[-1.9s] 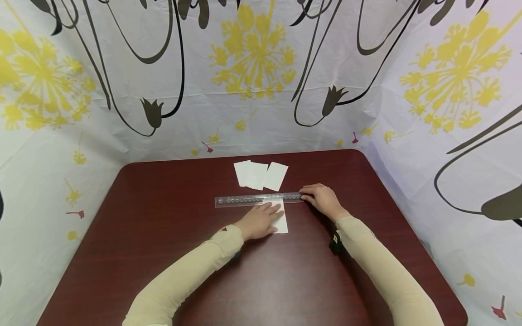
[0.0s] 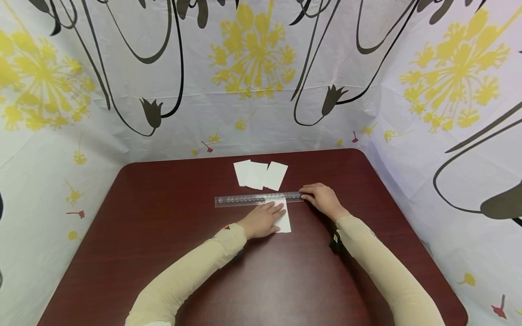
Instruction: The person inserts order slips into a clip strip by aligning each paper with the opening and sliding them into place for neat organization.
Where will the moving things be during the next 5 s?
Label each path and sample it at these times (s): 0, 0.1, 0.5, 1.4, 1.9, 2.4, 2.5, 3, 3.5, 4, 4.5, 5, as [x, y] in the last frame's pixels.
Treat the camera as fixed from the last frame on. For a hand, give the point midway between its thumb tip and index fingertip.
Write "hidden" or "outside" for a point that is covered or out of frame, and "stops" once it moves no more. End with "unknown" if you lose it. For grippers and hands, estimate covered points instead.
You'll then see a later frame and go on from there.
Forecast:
white paper order slip: [278, 213] [279, 213] hidden hidden [284, 212] hidden hidden hidden hidden hidden hidden [294, 211]

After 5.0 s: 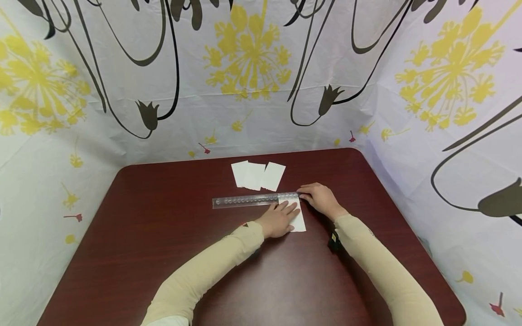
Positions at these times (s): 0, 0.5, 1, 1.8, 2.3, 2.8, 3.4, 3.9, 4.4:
left hand: [302, 219] [300, 211] [284, 192] [258, 174] [250, 173] stops

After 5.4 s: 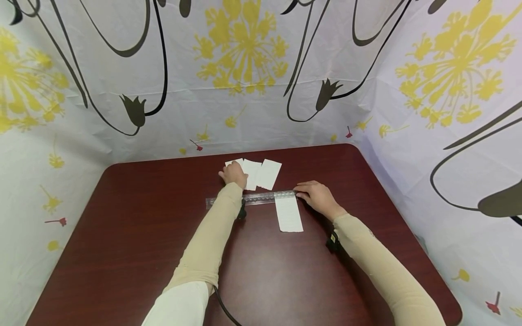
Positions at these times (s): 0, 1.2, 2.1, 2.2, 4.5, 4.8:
white paper order slip: [251, 174] [251, 172] [249, 170] [248, 170] [217, 195] [208, 200]
left hand: [247, 171] [245, 171] [244, 168] [243, 168] [210, 194] [201, 199]

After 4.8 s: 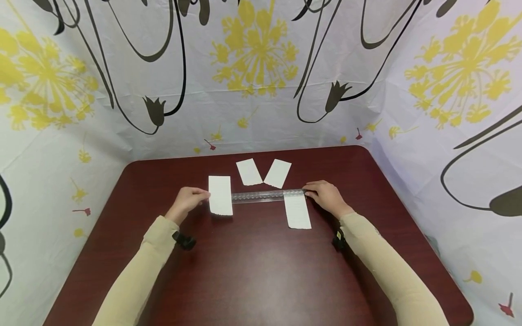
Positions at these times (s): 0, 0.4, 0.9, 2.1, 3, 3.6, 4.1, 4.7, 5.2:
white paper order slip: [220, 196] [211, 201] [207, 209] [209, 215] [213, 213] [217, 214] stops
left hand: [214, 195] [204, 202] [200, 209] [203, 215] [207, 214] [210, 213] [211, 213] [210, 214] [213, 209]

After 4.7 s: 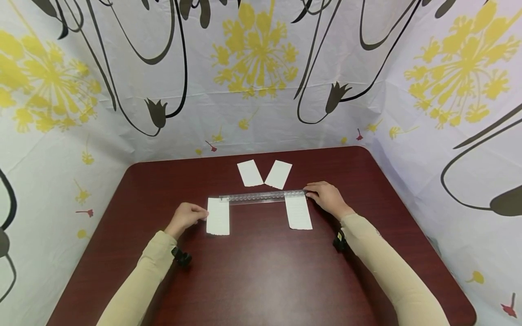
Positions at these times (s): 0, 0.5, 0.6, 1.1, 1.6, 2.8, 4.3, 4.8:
left hand: [211, 215] [214, 210] [217, 211] [226, 221] [227, 223] [231, 222] [237, 221] [237, 221]

